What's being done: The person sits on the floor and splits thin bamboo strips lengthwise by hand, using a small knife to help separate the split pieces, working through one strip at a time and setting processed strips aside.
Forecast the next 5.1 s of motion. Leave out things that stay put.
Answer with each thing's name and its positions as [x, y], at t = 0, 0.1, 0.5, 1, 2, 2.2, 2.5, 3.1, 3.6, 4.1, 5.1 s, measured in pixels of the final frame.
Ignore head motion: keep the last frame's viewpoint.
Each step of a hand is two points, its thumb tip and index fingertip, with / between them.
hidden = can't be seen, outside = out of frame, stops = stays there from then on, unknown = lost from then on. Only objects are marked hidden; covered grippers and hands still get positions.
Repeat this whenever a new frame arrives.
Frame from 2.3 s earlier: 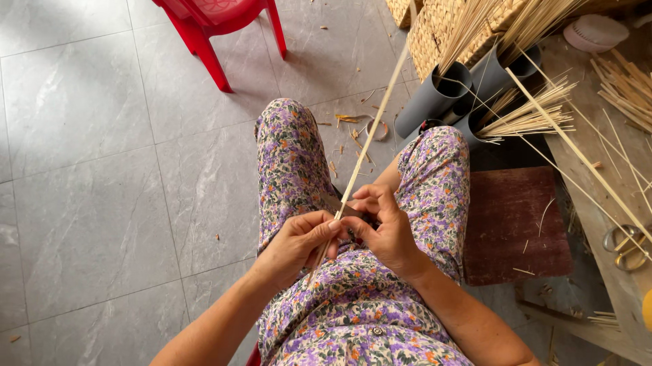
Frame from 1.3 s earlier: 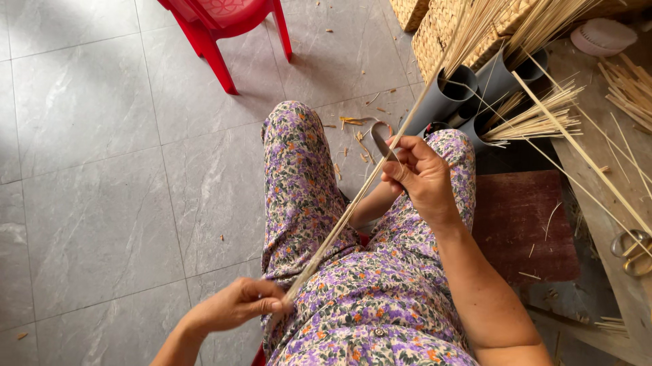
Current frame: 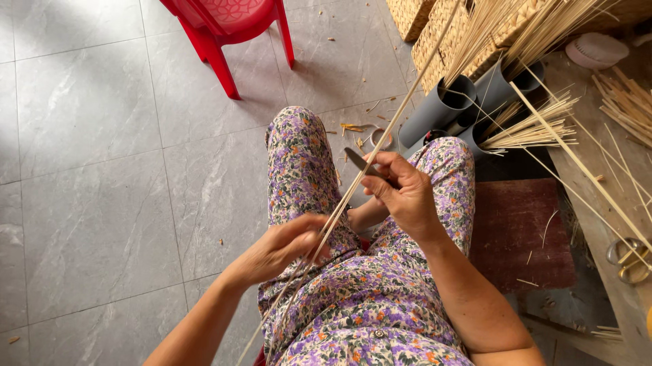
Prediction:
small black-handled knife: [381, 177] [377, 179] [416, 143] [385, 172] [383, 190] [383, 194] [381, 205] [377, 209] [378, 194] [391, 196] [542, 167]
long thin bamboo strip: [363, 173] [361, 173] [389, 160] [369, 168] [366, 174] [368, 174] [373, 171] [372, 176] [371, 170] [374, 167] [354, 160]
pale flat bamboo strip: hidden hidden hidden hidden hidden hidden hidden hidden [351, 213] [351, 218] [412, 221]
left hand: [312, 235]/[332, 226] [333, 208]/[352, 207] [323, 236]/[330, 250] [315, 230]/[336, 235] [325, 213]/[343, 216] [345, 198]/[357, 206] [343, 204]/[356, 215] [349, 222]/[359, 235] [345, 209]/[364, 218] [349, 201]/[365, 208] [350, 196]/[339, 161]
right hand: [366, 180]/[367, 162] [363, 182]/[364, 162] [399, 147]/[399, 131] [370, 179]/[372, 157] [367, 195]/[366, 170] [367, 203]/[363, 178] [368, 210]/[361, 184] [371, 209]/[367, 192] [369, 202]/[369, 179] [374, 202]/[382, 176] [531, 169]/[551, 145]

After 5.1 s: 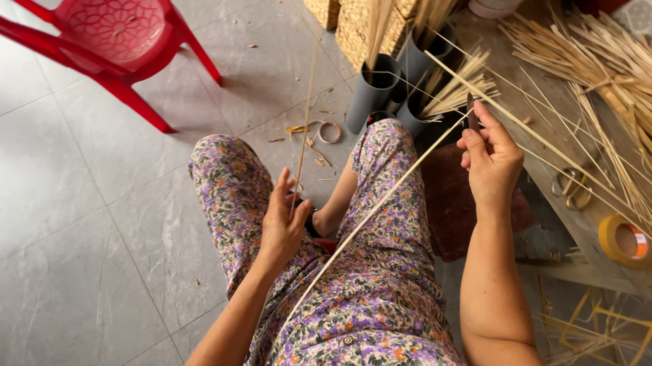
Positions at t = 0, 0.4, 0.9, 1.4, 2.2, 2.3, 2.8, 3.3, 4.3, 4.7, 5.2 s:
small black-handled knife: [474, 127] [497, 134] [439, 204] [567, 175] outside outside [455, 178] [318, 263] [346, 184] [344, 202] [343, 204]
long thin bamboo strip: [300, 168] [276, 177] [280, 174] [278, 173] [278, 174] [278, 174] [264, 190] [249, 146] [326, 173] [325, 176] [321, 161]
pale flat bamboo strip: [373, 211] [397, 202] [344, 153] [471, 184] [618, 138] [612, 98] hidden hidden hidden hidden hidden
left hand: [306, 204]/[285, 172] [321, 276]/[340, 266] [313, 230]/[327, 233] [303, 266]/[314, 273] [262, 238]/[253, 235] [257, 258]/[240, 261] [255, 281]/[257, 281] [250, 145]/[263, 145] [341, 282]/[352, 266] [312, 288]/[350, 251] [351, 268]/[359, 249]
right hand: [465, 132]/[476, 104] [490, 129]/[502, 104] [427, 188]/[423, 183] [591, 135]/[576, 142] outside outside [443, 154]/[437, 149] [293, 277]/[282, 266] [325, 170]/[317, 164] [319, 182]/[315, 179] [317, 187]/[319, 186]

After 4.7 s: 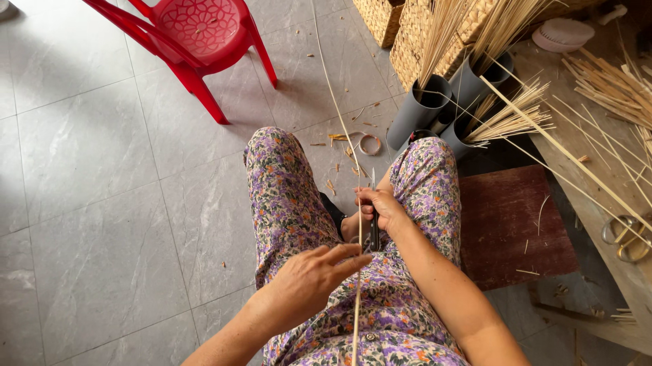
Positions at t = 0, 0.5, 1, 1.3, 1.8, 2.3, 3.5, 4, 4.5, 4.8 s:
small black-handled knife: [374, 211] [372, 213] [387, 199] [407, 244] [398, 252] [400, 254] [396, 257] [397, 258] [396, 257] [398, 253]
long thin bamboo strip: [359, 183] [359, 165] [318, 152] [321, 157] [319, 159] [323, 163] [318, 164] [317, 165] [314, 166] [311, 167]
left hand: [332, 284]/[374, 255] [374, 266]/[385, 248] [367, 216]/[368, 188] [377, 220]/[375, 187] [378, 219]/[377, 199] [377, 214]/[379, 199] [375, 212]/[375, 200] [378, 215]/[378, 203] [376, 217]/[377, 201] [381, 223]/[381, 202]
right hand: [352, 188]/[349, 184] [350, 192]/[351, 192] [384, 176]/[369, 168] [416, 238]/[397, 188] [405, 244]/[386, 202] [405, 246]/[387, 203] [400, 248]/[386, 207] [401, 249]/[388, 210] [401, 248]/[388, 208] [404, 243]/[393, 210]

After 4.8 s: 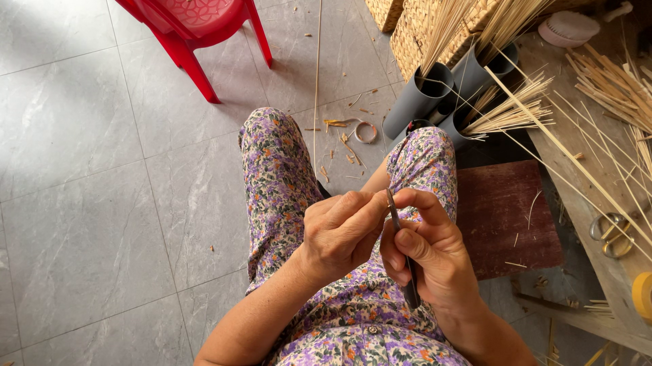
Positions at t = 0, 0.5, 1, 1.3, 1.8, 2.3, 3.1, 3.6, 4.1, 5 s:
small black-handled knife: [401, 244] [402, 243] [402, 241] [396, 240] [399, 232] [392, 224] [369, 175] [370, 171] [363, 186] [366, 173]
long thin bamboo strip: [315, 153] [324, 153] [315, 152] [311, 146] [307, 136] [304, 130] [362, 148] [364, 144] [349, 168] [353, 173]
thin bamboo sliver: hidden hidden hidden hidden hidden hidden hidden [329, 226] [322, 240] [331, 225]
left hand: [386, 213]/[388, 192] [382, 206]/[384, 196] [378, 205]/[379, 196] [378, 204]/[378, 195] [377, 200]/[377, 193] [372, 196]/[373, 178] [346, 289]/[348, 286] [288, 313]/[301, 297] [340, 191]/[345, 203] [322, 250]/[327, 265]
right hand: [407, 235]/[397, 200] [406, 232]/[394, 196] [407, 230]/[395, 196] [403, 228]/[390, 195] [404, 222]/[392, 188] [394, 212]/[383, 184] [361, 181]/[360, 160] [360, 174]/[361, 155] [348, 189]/[356, 163] [362, 172]/[357, 153]

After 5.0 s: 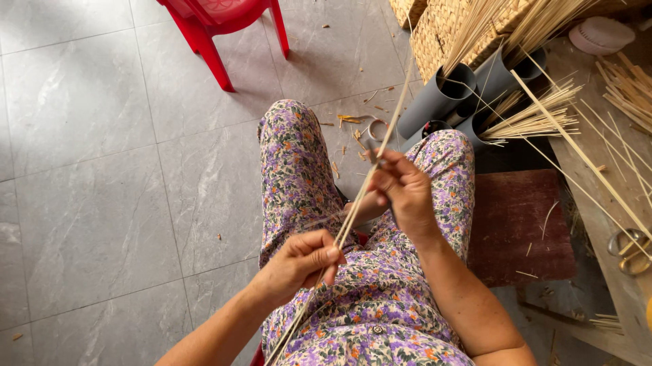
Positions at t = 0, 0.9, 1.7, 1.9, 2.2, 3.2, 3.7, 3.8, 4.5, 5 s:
small black-handled knife: [383, 173] [390, 156] [378, 175] [380, 180] [378, 179] [400, 161] [424, 185] [435, 193] [511, 211] [545, 237]
long thin bamboo strip: [371, 173] [357, 183] [357, 162] [352, 165] [360, 160] [374, 164] [376, 185] [452, 153] stops
thin bamboo sliver: [344, 224] [336, 207] [338, 209] [351, 176] [354, 174] [330, 220] [311, 190] [307, 185] [442, 197] [419, 166]
left hand: [334, 249]/[338, 263] [333, 179]/[342, 176] [352, 179]/[352, 185] [348, 179]/[351, 187] [349, 179]/[361, 190] [297, 262]/[301, 275] [288, 238]/[297, 235] [286, 223]/[296, 220] [318, 224]/[327, 220] [324, 201]/[332, 201]
right hand: [379, 173]/[375, 153] [379, 160]/[379, 141] [367, 177]/[365, 156] [369, 181]/[369, 158] [367, 181]/[372, 155] [393, 147]/[392, 130] [415, 158]/[407, 150] [426, 164]/[417, 158] [514, 190]/[501, 191] [567, 210]/[554, 198]

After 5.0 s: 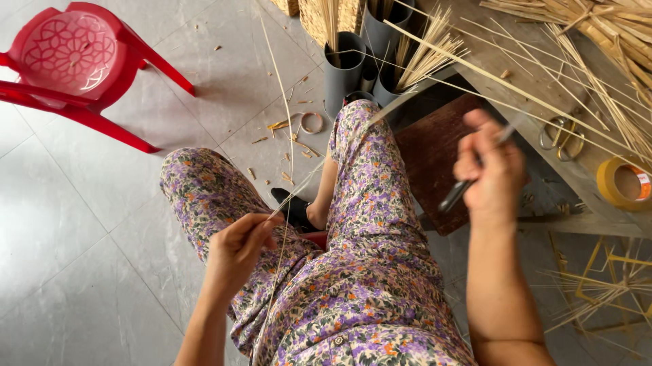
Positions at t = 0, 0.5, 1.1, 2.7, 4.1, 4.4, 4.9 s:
small black-handled knife: [479, 166] [374, 192] [510, 154] [327, 163] [401, 174] [403, 158] [395, 149]
long thin bamboo strip: [292, 173] [292, 173] [287, 170] [284, 168] [191, 270] [202, 278] [208, 271]
thin bamboo sliver: [341, 150] [395, 120] [545, 100] hidden hidden hidden hidden
left hand: [266, 225]/[276, 221] [315, 223]/[325, 221] [285, 228]/[278, 212] outside [321, 195]/[334, 182] [311, 212]/[308, 182] [427, 343]/[446, 336]
right hand: [484, 133]/[472, 126] [352, 174]/[346, 176] [522, 102]/[518, 109] [300, 141]/[298, 144] [380, 168]/[369, 152] [375, 141]/[373, 148] [373, 129]/[370, 141]

